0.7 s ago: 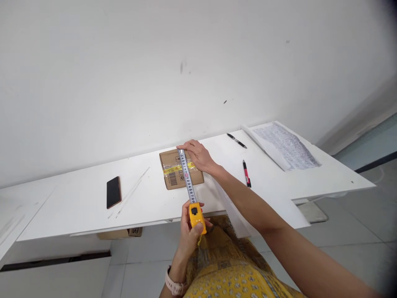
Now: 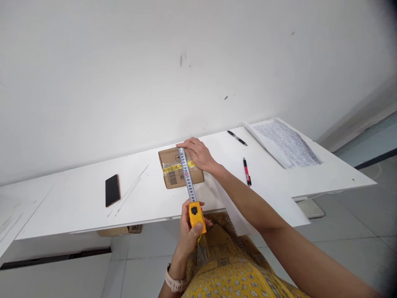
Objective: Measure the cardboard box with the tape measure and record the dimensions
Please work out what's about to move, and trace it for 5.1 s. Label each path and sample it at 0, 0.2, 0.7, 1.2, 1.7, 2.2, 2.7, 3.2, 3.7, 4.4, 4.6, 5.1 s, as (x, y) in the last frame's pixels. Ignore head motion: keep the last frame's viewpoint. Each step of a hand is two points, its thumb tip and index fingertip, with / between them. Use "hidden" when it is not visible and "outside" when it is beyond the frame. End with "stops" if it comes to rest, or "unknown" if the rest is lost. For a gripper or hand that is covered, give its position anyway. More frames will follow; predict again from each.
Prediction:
yellow tape measure: (197, 217) (198, 217) (186, 248) (227, 260) (215, 225) (173, 166) (169, 156) stops
red and black pen: (247, 171) (247, 171) (247, 171) (247, 171) (247, 171) (239, 159) (247, 154) (231, 154) (229, 155) stops
left hand: (201, 222)/(196, 202) (202, 223)/(197, 203) (190, 262)/(185, 224) (230, 284)/(228, 239) (223, 236)/(209, 200) (181, 166)/(170, 154) (228, 182)/(229, 172) (227, 184)/(222, 169) (227, 184)/(221, 170) unknown
right hand: (189, 146)/(176, 147) (189, 147)/(176, 147) (192, 172)/(181, 164) (274, 180)/(259, 171) (259, 195)/(250, 186) (239, 166)/(234, 160) (240, 153)/(240, 149) (217, 155)/(220, 161) (218, 159)/(223, 162) stops

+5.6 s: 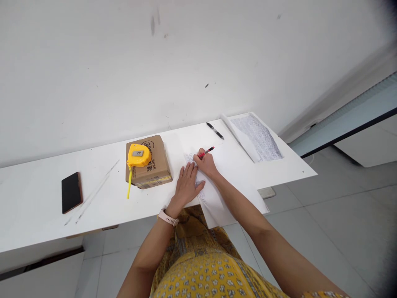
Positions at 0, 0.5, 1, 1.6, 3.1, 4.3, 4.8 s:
yellow tape measure: (139, 156) (139, 156) (139, 156) (139, 156) (158, 212) (103, 214) (156, 198)
red and black pen: (205, 152) (205, 152) (205, 152) (205, 153) (212, 176) stops
right hand: (196, 157)/(200, 159) (196, 157)/(200, 159) (196, 157)/(200, 159) (197, 157)/(201, 159) (162, 203)/(168, 205) (151, 129)/(158, 137) (142, 131)/(152, 134)

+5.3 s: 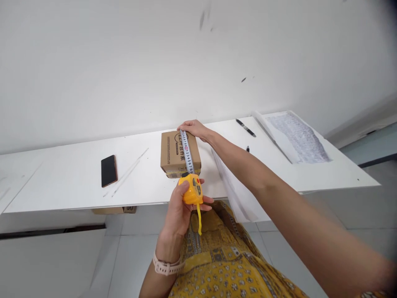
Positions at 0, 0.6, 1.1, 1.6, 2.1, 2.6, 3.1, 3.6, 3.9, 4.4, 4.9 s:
yellow tape measure: (191, 189) (184, 197) (129, 206) (127, 158) (135, 148) (139, 150) (139, 151) (146, 150) (147, 150) (146, 152) (178, 225)
left hand: (190, 180)/(199, 179) (184, 184)/(193, 182) (127, 218)/(146, 186) (125, 157)/(140, 149) (132, 142)/(139, 144) (136, 146)/(145, 146) (136, 146)/(147, 148) (141, 145)/(151, 148) (143, 144)/(152, 150) (145, 151)/(155, 151) (168, 240)/(180, 206)
right hand: (178, 129)/(178, 132) (179, 129)/(181, 134) (208, 128)/(202, 131) (197, 146)/(193, 140) (192, 149)/(190, 136) (198, 150)/(189, 149) (198, 151)/(189, 149) (197, 151)/(188, 149) (196, 151)/(188, 149) (195, 148)/(190, 148) (195, 158)/(184, 157)

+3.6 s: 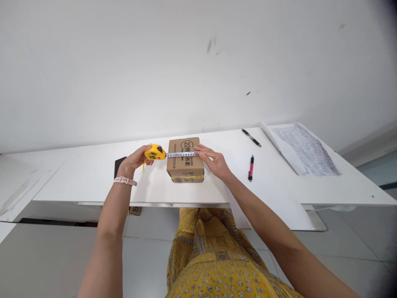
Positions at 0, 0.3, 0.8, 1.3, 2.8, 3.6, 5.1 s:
yellow tape measure: (156, 152) (157, 152) (156, 154) (181, 222) (188, 172) (190, 178) (218, 202)
left hand: (153, 147)/(160, 150) (154, 146)/(161, 152) (155, 152)/(164, 153) (170, 227)/(182, 202) (191, 172)/(186, 163) (195, 177)/(189, 167) (221, 213)/(213, 182)
right hand: (201, 155)/(193, 153) (200, 155)/(193, 153) (199, 152)/(195, 152) (198, 160)/(188, 159) (189, 129)/(179, 127) (189, 128)/(178, 130) (232, 183)/(224, 179)

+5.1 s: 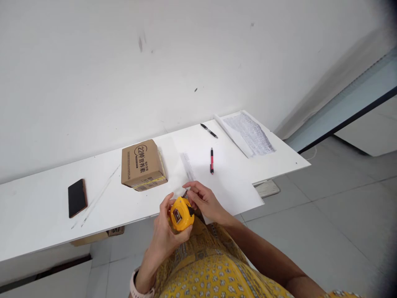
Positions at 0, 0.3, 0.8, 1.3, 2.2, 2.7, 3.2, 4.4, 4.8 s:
yellow tape measure: (181, 214) (133, 170) (129, 160) stops
red and black pen: (212, 161) (212, 160) (208, 151) (200, 156) stops
left hand: (186, 224)/(172, 195) (146, 176)/(125, 160) (179, 171)/(182, 162) (199, 183)/(195, 168) (203, 187)/(195, 168) stops
right hand: (190, 191)/(184, 188) (209, 155)/(214, 154) (211, 149)/(205, 146) (192, 150)/(188, 154) (190, 158)/(196, 161) stops

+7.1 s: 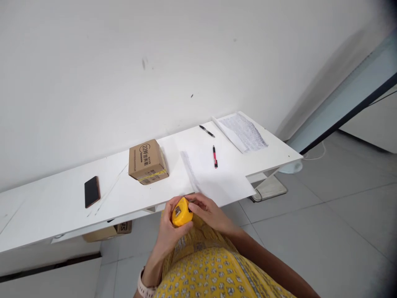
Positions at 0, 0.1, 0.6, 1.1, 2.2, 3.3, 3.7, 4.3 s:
yellow tape measure: (182, 213) (180, 210) (160, 197) (108, 166) (114, 169) (160, 192) (160, 202) (160, 194)
left hand: (191, 221)/(181, 199) (189, 220)/(178, 195) (159, 209)/(155, 177) (103, 165)/(107, 161) (111, 168)/(118, 158) (165, 193)/(149, 175) (154, 195)/(158, 189) (148, 186)/(152, 179)
right hand: (190, 205)/(184, 199) (187, 204)/(183, 193) (177, 179)/(176, 177) (154, 147)/(160, 152) (147, 141)/(153, 145) (141, 151)/(148, 160) (142, 143)/(142, 146) (141, 148)/(140, 150)

